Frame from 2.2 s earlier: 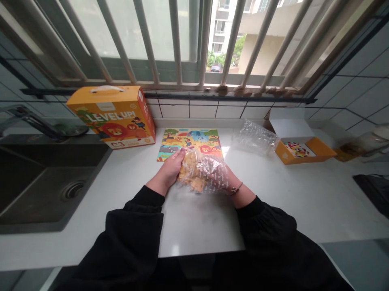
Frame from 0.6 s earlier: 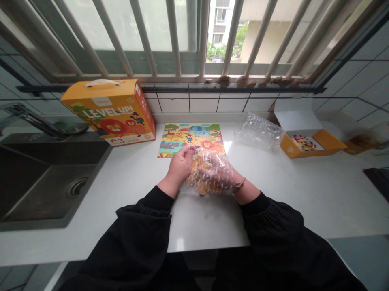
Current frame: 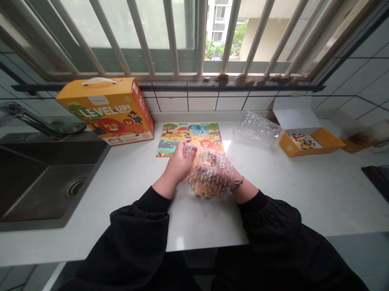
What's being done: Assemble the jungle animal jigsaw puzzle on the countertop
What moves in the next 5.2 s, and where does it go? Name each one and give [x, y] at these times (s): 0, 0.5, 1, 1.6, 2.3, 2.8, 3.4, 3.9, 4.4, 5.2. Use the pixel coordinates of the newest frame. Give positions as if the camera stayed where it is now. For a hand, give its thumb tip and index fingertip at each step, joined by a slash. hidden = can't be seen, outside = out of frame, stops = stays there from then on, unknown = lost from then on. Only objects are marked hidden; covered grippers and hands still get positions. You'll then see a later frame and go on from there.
clear plastic bag: [210, 172] [212, 170] [216, 167] [190, 149] [183, 148] [180, 144] [165, 136] [139, 122] [247, 120] [267, 137]
bunch of blue puzzle pieces with yellow backs: [205, 178] [208, 178] [212, 176] [213, 171] [213, 169] [217, 169] [217, 170] [219, 170] [219, 170] [214, 171]
bunch of multicolored puzzle pieces with yellow backs: hidden hidden hidden [184, 161] [182, 159] [183, 159] [163, 171] stops
left hand: [195, 147]/[193, 144] [198, 155]/[197, 162] [195, 155]/[191, 163] [170, 145]/[170, 152] [160, 144]/[161, 149] [159, 140]/[160, 144] unknown
right hand: [196, 166]/[197, 156] [197, 161]/[197, 154] [205, 154]/[203, 146] [207, 154]/[212, 146] [208, 162]/[211, 154] [215, 163]/[215, 153] [214, 161]/[216, 153] [222, 146]/[219, 142] [251, 132]/[250, 130] [211, 168]/[209, 155]

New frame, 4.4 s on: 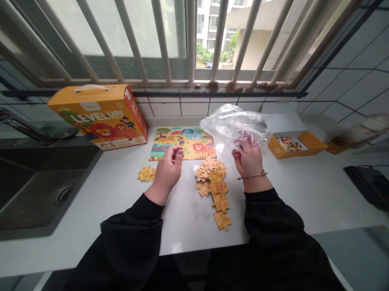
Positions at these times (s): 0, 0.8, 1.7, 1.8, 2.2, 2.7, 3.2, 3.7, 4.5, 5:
clear plastic bag: [236, 125] [255, 141] [253, 143] [258, 137] [252, 124] [254, 131] stops
bunch of blue puzzle pieces with yellow backs: [211, 172] [205, 174] [215, 181] [215, 181] [215, 181] [215, 180] [211, 177] [213, 180] [210, 179] [208, 179]
bunch of teal and purple puzzle pieces with yellow backs: [220, 204] [220, 204] [220, 204] [220, 204] [220, 204] [221, 203] [217, 191] [219, 192] [213, 188] [211, 188]
left hand: [182, 150]/[184, 149] [201, 184]/[211, 181] [205, 203]/[209, 184] [206, 200]/[211, 182] [209, 195]/[212, 178] [209, 184]/[206, 169] [212, 182]/[208, 169] [220, 202]/[215, 172] [218, 198]/[213, 172] [220, 199]/[205, 163]
right hand: [239, 136]/[239, 135] [203, 171]/[202, 159] [242, 169]/[242, 161] [249, 162]/[252, 151] [253, 137]/[254, 123] [215, 217]/[215, 187] [211, 176]/[212, 160] [216, 167]/[213, 168] [214, 167]/[214, 164] [210, 171]/[208, 165]

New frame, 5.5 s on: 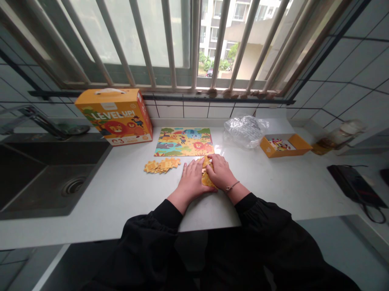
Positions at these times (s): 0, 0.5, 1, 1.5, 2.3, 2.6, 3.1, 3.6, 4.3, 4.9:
bunch of blue puzzle pieces with yellow backs: [206, 171] [206, 172] [207, 172] [206, 172] [203, 172] [204, 169] [204, 157] [200, 159] [199, 162] [167, 161]
left hand: [214, 189]/[205, 159] [213, 190]/[204, 161] [213, 189]/[207, 163] [214, 190]/[207, 160] [213, 189]/[196, 160] [208, 183]/[199, 156] [208, 167]/[206, 161] unknown
right hand: [208, 165]/[207, 159] [207, 166]/[206, 161] [203, 168]/[203, 162] [202, 170]/[205, 168] [200, 171]/[204, 168] [202, 167]/[205, 164] [203, 154]/[206, 151] [207, 155]/[197, 150] [216, 153]/[214, 152] [212, 185]/[211, 172]

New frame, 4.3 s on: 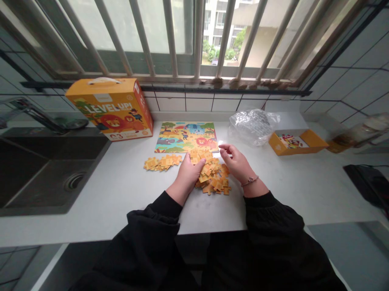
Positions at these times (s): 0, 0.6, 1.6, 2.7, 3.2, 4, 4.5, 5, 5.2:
bunch of blue puzzle pieces with yellow backs: [201, 159] [167, 158] [169, 199] [158, 191] stops
left hand: [206, 158]/[198, 153] [170, 156]/[159, 151] [170, 219]/[176, 189] [215, 195]/[205, 173] [216, 191]/[213, 175] [212, 189]/[204, 170] [213, 189]/[207, 167] stops
right hand: [221, 151]/[219, 148] [215, 183]/[214, 170] [215, 181]/[217, 172] [220, 172]/[222, 160] [217, 170]/[217, 164] [213, 170]/[216, 172] [211, 171]/[212, 165] [210, 172]/[212, 172] [211, 172]/[211, 171]

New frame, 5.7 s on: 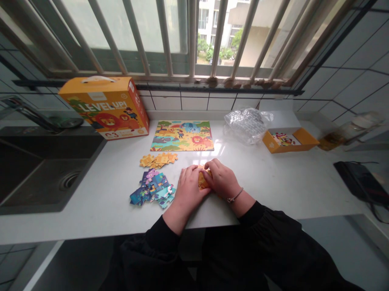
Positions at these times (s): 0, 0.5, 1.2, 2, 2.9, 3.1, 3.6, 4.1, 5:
bunch of teal and purple puzzle pieces with yellow backs: [203, 178] [201, 180] [203, 182] [199, 171] [204, 179] [204, 181] [196, 183] stops
bunch of multicolored puzzle pieces with yellow backs: [158, 161] [158, 161] [158, 161] [158, 161] [158, 161] [158, 161] [161, 161] [167, 160] [180, 159]
single teal puzzle piece: hidden hidden hidden [218, 192] [223, 183] [218, 177] hidden hidden hidden
left hand: [207, 187]/[204, 172] [205, 187]/[200, 170] [207, 187]/[202, 181] unknown
right hand: [203, 170]/[205, 170] [202, 172]/[205, 175] [200, 175]/[208, 180] [207, 154]/[202, 160] [226, 185]/[226, 183] [223, 184]/[220, 183] [200, 173]/[199, 170] [172, 164]/[175, 158] [181, 168]/[186, 156]

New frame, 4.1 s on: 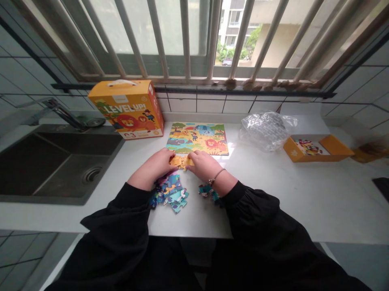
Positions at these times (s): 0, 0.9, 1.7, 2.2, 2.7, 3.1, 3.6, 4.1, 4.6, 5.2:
bunch of blue puzzle pieces with yellow backs: [170, 192] [170, 192] [170, 192] [170, 192] [170, 192] [170, 192] [170, 192] [170, 192] [175, 188] [187, 187]
bunch of teal and purple puzzle pieces with yellow backs: [210, 193] [210, 193] [210, 193] [210, 193] [210, 193] [210, 193] [210, 193] [210, 193] [209, 187] [219, 183]
bunch of multicolored puzzle pieces with yellow backs: [181, 162] [194, 162] [191, 161] [198, 152] [258, 159] [250, 159] [257, 162] stops
single reddish puzzle piece: hidden hidden hidden hidden [196, 151] [196, 151] [196, 155] [238, 148] [242, 151] [242, 151]
left hand: [177, 167]/[175, 163] [191, 165]/[190, 152] [188, 167]/[192, 153] [187, 158]/[191, 149] [182, 158]/[183, 156] [182, 163]/[182, 160] [179, 161]/[179, 160] [181, 162]/[181, 163] [181, 180]/[177, 166] [201, 185]/[196, 165]
right hand: [186, 166]/[189, 160] [195, 171]/[200, 159] [192, 170]/[193, 158] [205, 158]/[206, 155] [262, 161]/[260, 155] [246, 165]/[246, 152] [194, 158]/[196, 154] [244, 146]/[243, 149] [206, 189]/[207, 170] [213, 185]/[215, 169]

